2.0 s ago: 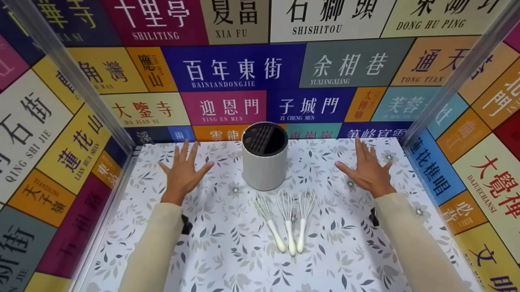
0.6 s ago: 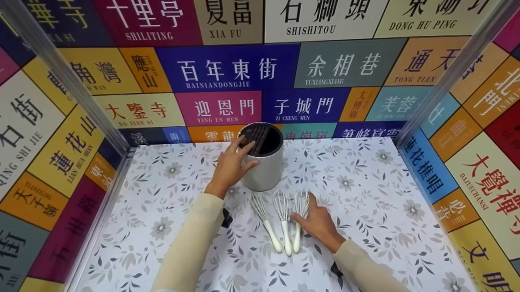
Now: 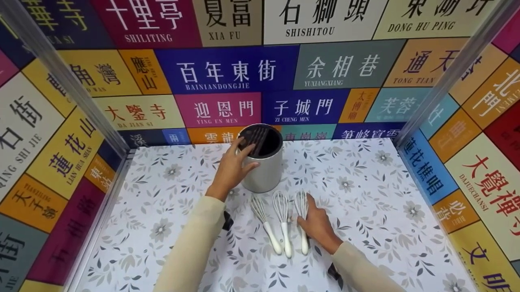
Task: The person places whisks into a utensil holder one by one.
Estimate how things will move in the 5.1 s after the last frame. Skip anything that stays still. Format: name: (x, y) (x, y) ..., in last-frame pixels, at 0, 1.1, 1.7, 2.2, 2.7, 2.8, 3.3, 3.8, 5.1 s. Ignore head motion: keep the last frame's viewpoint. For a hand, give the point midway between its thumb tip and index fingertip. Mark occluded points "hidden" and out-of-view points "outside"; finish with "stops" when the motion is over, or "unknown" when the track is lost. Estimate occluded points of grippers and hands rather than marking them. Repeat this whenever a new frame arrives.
white-handled wire whisk: (303, 221) (301, 194) (295, 170) (289, 144) (283, 120) (282, 116) (278, 107) (276, 117) (274, 133)
right hand: (309, 201) (308, 175) (303, 152) (297, 128) (292, 105) (290, 102) (288, 92) (283, 100) (280, 116)

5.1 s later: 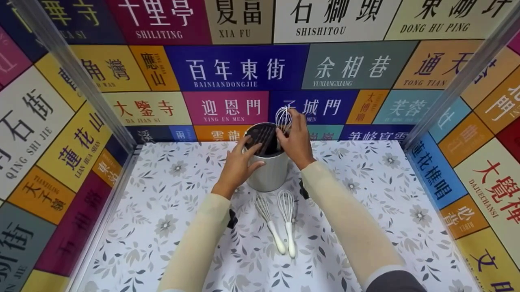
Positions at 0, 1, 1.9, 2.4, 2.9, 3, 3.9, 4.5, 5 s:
right hand: (288, 116) (285, 121) (291, 125) (300, 136) (302, 155) (301, 162) (292, 195) (291, 204) (292, 205)

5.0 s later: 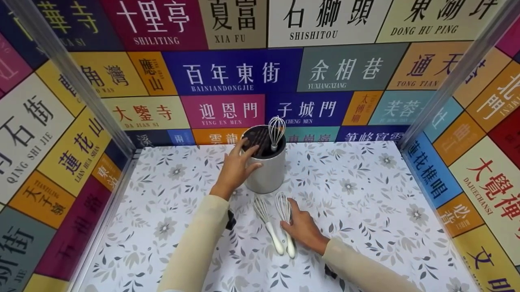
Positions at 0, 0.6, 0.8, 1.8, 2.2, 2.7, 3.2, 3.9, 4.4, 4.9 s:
white-handled wire whisk: (286, 225) (289, 222) (290, 221) (289, 200) (289, 189) (289, 174) (291, 152) (286, 122) (283, 116) (282, 122)
right hand: (290, 206) (292, 204) (292, 202) (295, 183) (296, 173) (296, 158) (299, 136) (296, 104) (293, 98) (292, 106)

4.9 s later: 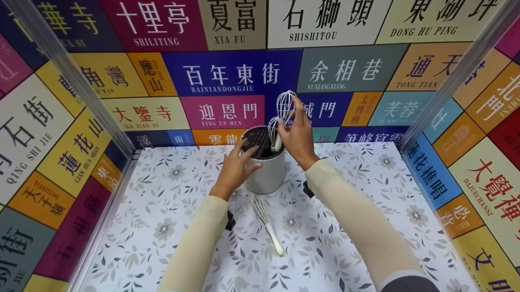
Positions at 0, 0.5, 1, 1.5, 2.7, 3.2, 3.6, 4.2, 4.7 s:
white-handled wire whisk: (282, 123) (283, 128) (282, 131) (280, 138) (279, 142) stops
right hand: (291, 106) (291, 111) (289, 115) (286, 122) (281, 129) (280, 130) (279, 131) (282, 145) (274, 182)

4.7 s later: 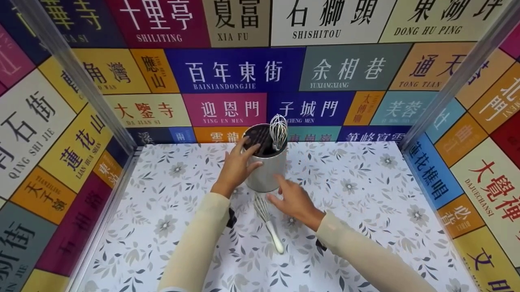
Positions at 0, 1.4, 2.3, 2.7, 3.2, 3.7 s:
white-handled wire whisk: (269, 223) (271, 220) (277, 165) (278, 132) (273, 122) (273, 134)
right hand: (275, 181) (272, 202) (284, 150) (286, 118) (282, 106) (275, 116)

